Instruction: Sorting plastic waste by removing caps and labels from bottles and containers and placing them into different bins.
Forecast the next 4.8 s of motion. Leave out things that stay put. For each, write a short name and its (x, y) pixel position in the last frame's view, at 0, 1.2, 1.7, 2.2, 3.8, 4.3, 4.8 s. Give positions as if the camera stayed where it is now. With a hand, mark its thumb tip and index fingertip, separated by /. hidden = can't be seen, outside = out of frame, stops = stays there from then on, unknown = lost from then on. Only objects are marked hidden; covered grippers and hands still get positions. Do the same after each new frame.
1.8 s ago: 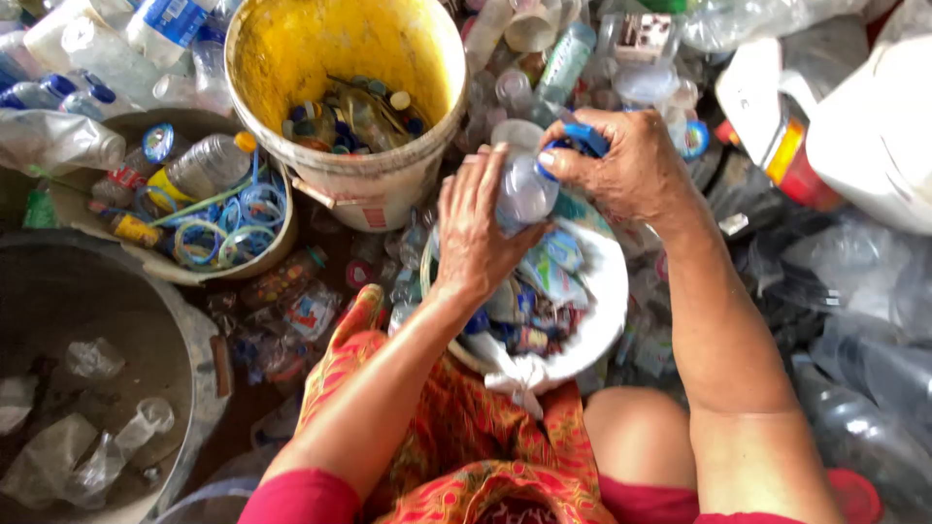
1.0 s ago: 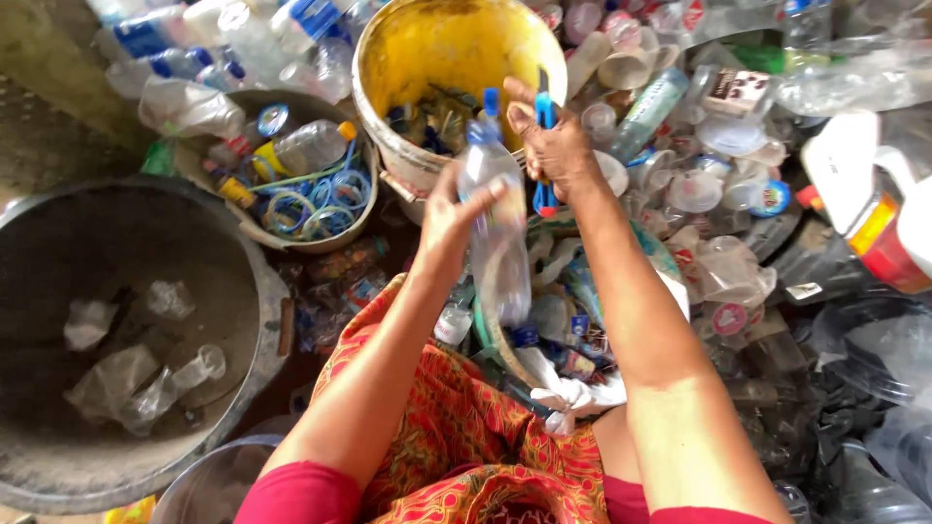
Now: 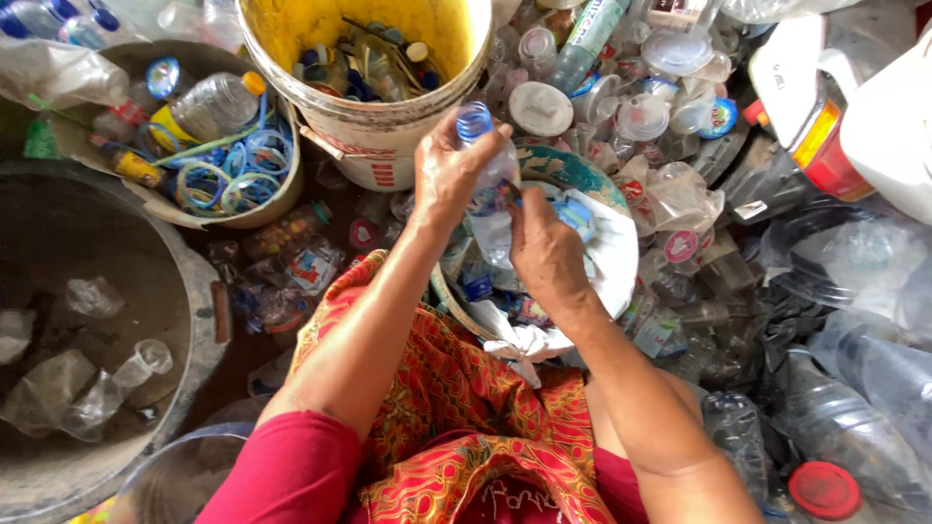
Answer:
blue utility knife: (513, 195) (694, 362) outside (823, 504) (713, 22) outside outside
clear bottle with blue neck: (492, 189) (921, 455) (869, 510) (818, 480) hidden hidden hidden
multicolored bottle label: (492, 189) (795, 393) hidden hidden hidden hidden hidden
left hand: (511, 135)/(497, 128) (841, 292)/(811, 284) (820, 445)/(803, 428) (742, 391)/(758, 366) unknown
right hand: (510, 210)/(519, 205) (794, 352)/(774, 331) outside (824, 491)/(809, 475) (706, 29)/(708, 21) outside outside

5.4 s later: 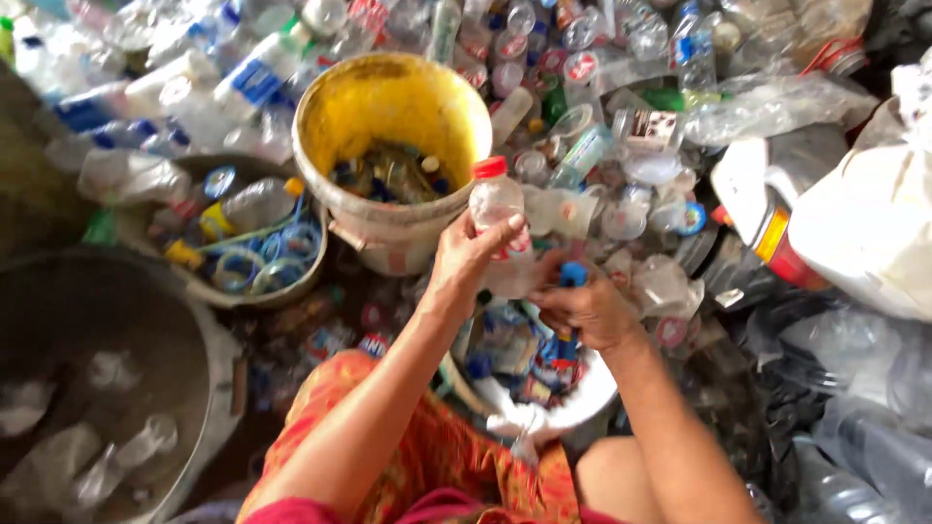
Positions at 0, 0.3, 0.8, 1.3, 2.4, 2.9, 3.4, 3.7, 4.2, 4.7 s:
blue utility knife: (571, 295) (561, 238) (568, 248) (502, 212) hidden (548, 274) (537, 298) (545, 277) (673, 354) outside
small clear bottle with red neck: (501, 233) (495, 262) (506, 301) (438, 254) (500, 242) (503, 271) (473, 236) (495, 250) (613, 312) outside
red bottle cap: (489, 169) (521, 243) (525, 265) (390, 144) stops
red and white bottle label: (507, 240) (484, 279) (463, 269) (441, 259) (502, 256) (499, 278) (537, 331) (543, 345) stops
left hand: (526, 225)/(510, 213) (507, 277)/(488, 228) (516, 326)/(513, 280) (445, 221)/(443, 215) (517, 222)/(505, 209) (502, 217)/(508, 225) (472, 197)/(464, 199) (487, 206)/(483, 214) (581, 291)/(570, 288) (678, 451)/(685, 436)
right hand: (544, 288)/(547, 268) (521, 221)/(525, 224) (521, 272)/(532, 264) (468, 167)/(464, 163) (506, 279)/(519, 288) (518, 264)/(523, 266) (547, 315)/(537, 300) (526, 273)/(528, 276) (629, 333)/(645, 297) outside

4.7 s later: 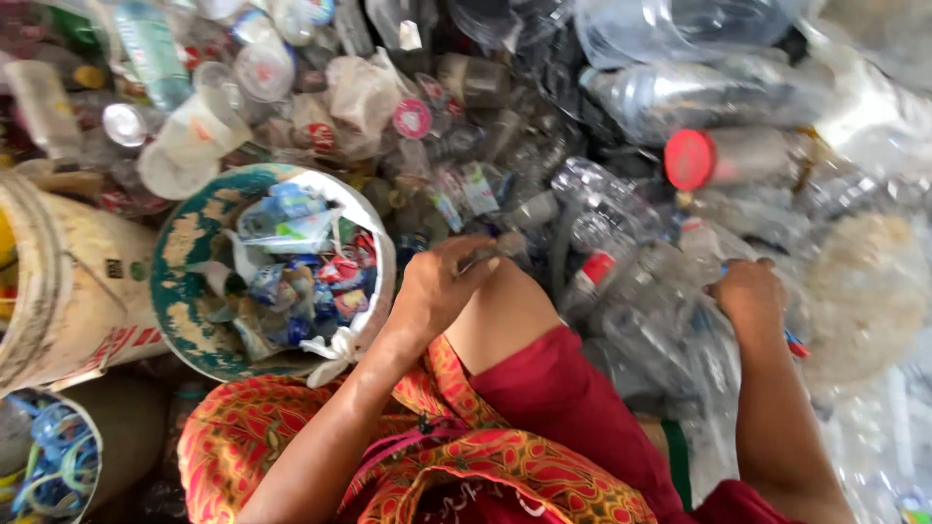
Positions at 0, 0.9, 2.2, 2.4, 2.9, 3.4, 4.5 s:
blue utility knife: (760, 309) (371, 110) outside outside (140, 177) (260, 53) (202, 8)
crumpled clear plastic cup: (367, 92) (302, 120) outside outside stops
translucent cup with orange logo: (201, 128) (201, 128) (201, 128) (201, 128) (211, 102) (219, 78) (118, 136)
left hand: (485, 269)/(486, 245) (250, 200)/(219, 176) outside outside (98, 471)/(104, 448) (218, 287)/(229, 270) (211, 275)/(226, 260)
right hand: (715, 281)/(728, 264) (314, 110)/(311, 76) outside outside (134, 202)/(128, 200) (242, 56)/(256, 55) outside

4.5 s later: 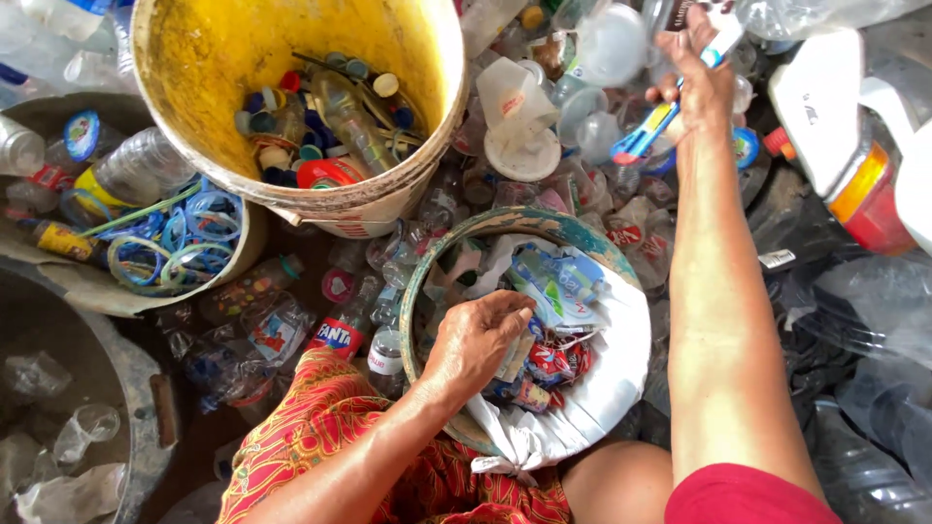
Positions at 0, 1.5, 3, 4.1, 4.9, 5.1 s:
blue utility knife: (670, 102) (435, 399) outside outside outside outside
clear VIT water cup: hidden (328, 349) outside outside outside outside
red and white film lid: hidden (345, 382) outside outside outside outside
left hand: (524, 317)/(531, 305) (296, 323)/(350, 315) outside/(186, 501) outside/(168, 494) outside outside/(229, 521)
right hand: (669, 46)/(682, 31) (355, 406)/(369, 338) (294, 500)/(309, 463) outside outside outside

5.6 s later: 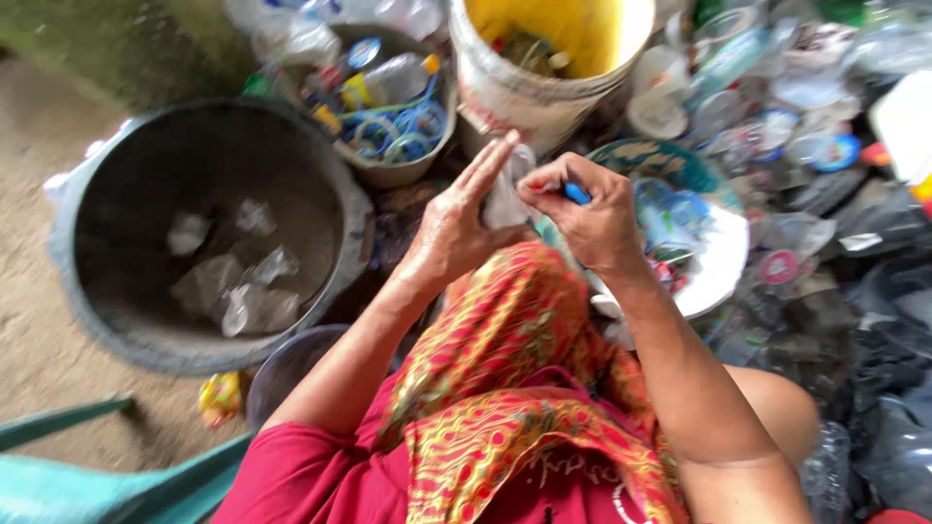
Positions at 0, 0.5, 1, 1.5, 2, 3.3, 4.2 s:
blue utility knife: (577, 192) (708, 224) (619, 241) (640, 212) (639, 216) (683, 235) (683, 253)
clear VIT water cup: (508, 189) (652, 182) (619, 197) (614, 197) (621, 198) (622, 196) (615, 191)
red and white film lid: (527, 189) (655, 188) (622, 203) (622, 196) (628, 197) (611, 193) (617, 194)
left hand: (536, 234)/(514, 135) (645, 213)/(643, 209) (619, 221)/(621, 218) (612, 223)/(611, 219) (616, 224)/(619, 218) (617, 224)/(630, 217) (609, 220)/(609, 217)
right hand: (513, 200)/(523, 186) (696, 186)/(709, 188) (626, 244)/(624, 244) (644, 222)/(641, 185) (632, 211)/(635, 209) (675, 229)/(674, 229) (642, 219)/(636, 219)

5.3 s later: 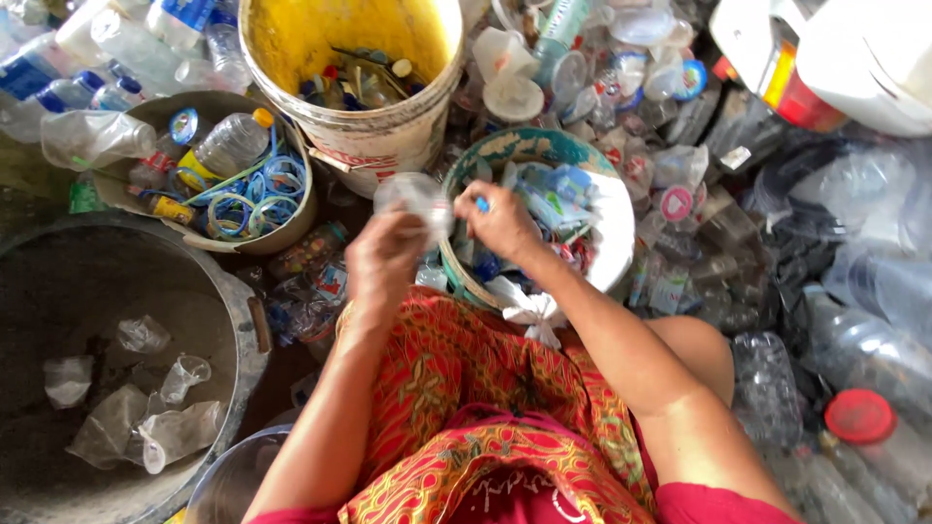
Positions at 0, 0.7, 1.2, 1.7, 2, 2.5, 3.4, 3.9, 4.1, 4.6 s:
blue utility knife: (482, 205) (554, 161) (611, 126) (531, 183) (525, 152) (529, 141) (536, 120) (526, 128) (518, 141) (542, 136)
clear cup with blue printed lid: hidden hidden (561, 49) (474, 133) (444, 125) (457, 130) (480, 119) (492, 147) (483, 147) (498, 138)
left hand: (422, 239)/(421, 226) (170, 308)/(139, 298) (468, 130)/(456, 114) (466, 110)/(468, 105) (448, 108)/(450, 99) (458, 117)/(459, 111) (482, 147)/(472, 103) (493, 171)/(496, 126) (495, 167)/(494, 128) (506, 170)/(482, 93)
right hand: (463, 206)/(463, 214) (576, 89)/(599, 88) (586, 80)/(603, 78) (491, 162)/(501, 144) (522, 97)/(512, 104) (481, 142)/(469, 99) (508, 113)/(511, 102) (496, 132)/(502, 124) (480, 142)/(487, 140) (501, 146)/(511, 138)

